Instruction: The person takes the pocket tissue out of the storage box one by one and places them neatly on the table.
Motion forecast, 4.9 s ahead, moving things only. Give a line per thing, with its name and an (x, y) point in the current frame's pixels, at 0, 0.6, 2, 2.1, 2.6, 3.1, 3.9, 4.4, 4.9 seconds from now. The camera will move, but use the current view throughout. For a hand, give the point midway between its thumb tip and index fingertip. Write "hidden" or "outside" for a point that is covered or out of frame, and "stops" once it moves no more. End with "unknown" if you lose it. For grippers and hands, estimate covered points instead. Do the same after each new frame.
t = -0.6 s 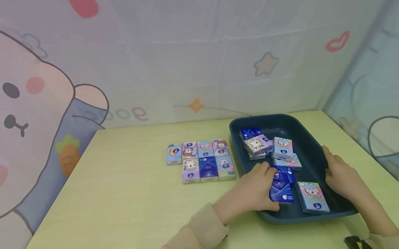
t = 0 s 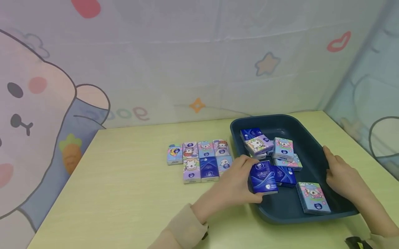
dark blue tissue pack: (264, 178) (242, 171) (191, 164) (188, 163) (174, 165) (175, 170) stops
left hand: (256, 174) (236, 169) (189, 161) (186, 161) (172, 163) (173, 166) stops

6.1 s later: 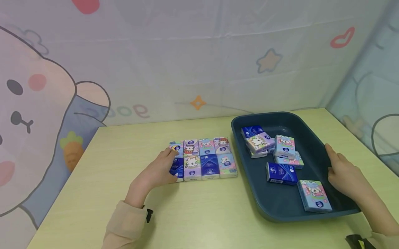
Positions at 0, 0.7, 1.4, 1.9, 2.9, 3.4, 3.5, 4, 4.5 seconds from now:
left hand: (178, 161) (201, 159) (243, 166) (271, 179) (302, 191) (309, 191) (309, 191) (307, 193) (306, 194)

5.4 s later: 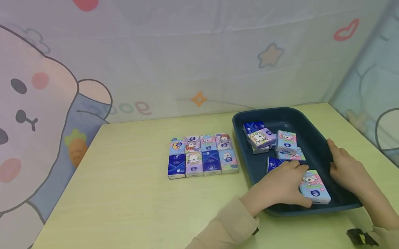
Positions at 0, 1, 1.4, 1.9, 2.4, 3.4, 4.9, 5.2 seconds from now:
light blue koala tissue pack: (314, 187) (267, 163) (250, 165) (240, 169) (235, 176) (237, 182) stops
left hand: (302, 181) (259, 161) (245, 162) (236, 167) (230, 173) (231, 178) stops

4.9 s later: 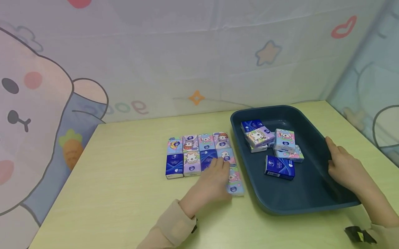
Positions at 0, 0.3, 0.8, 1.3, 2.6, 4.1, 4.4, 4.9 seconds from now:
dark blue tissue pack: (280, 167) (280, 167) (280, 167) (280, 167) (285, 166) (285, 172) (287, 173) (290, 170)
left hand: (226, 178) (226, 177) (229, 175) (239, 160) (276, 165) (276, 168) (277, 169) (280, 168)

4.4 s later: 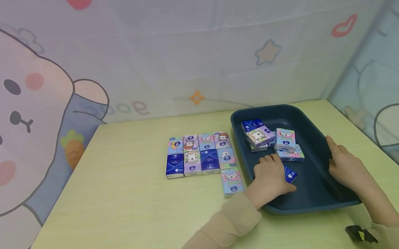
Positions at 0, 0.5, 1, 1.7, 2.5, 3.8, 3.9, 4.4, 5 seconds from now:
dark blue tissue pack: (287, 173) (291, 170) (288, 170) (268, 165) (228, 170) (215, 181) stops
left hand: (278, 169) (281, 168) (280, 168) (259, 163) (224, 168) (211, 175) stops

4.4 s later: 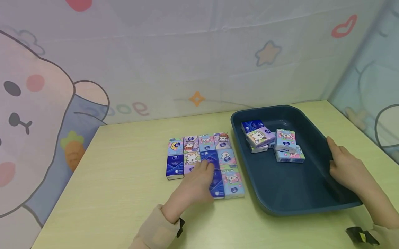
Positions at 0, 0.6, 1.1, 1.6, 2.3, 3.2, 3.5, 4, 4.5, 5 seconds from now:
left hand: (212, 178) (210, 179) (210, 179) (212, 177) (226, 160) (238, 141) (245, 134) (250, 132) (256, 135) (259, 137)

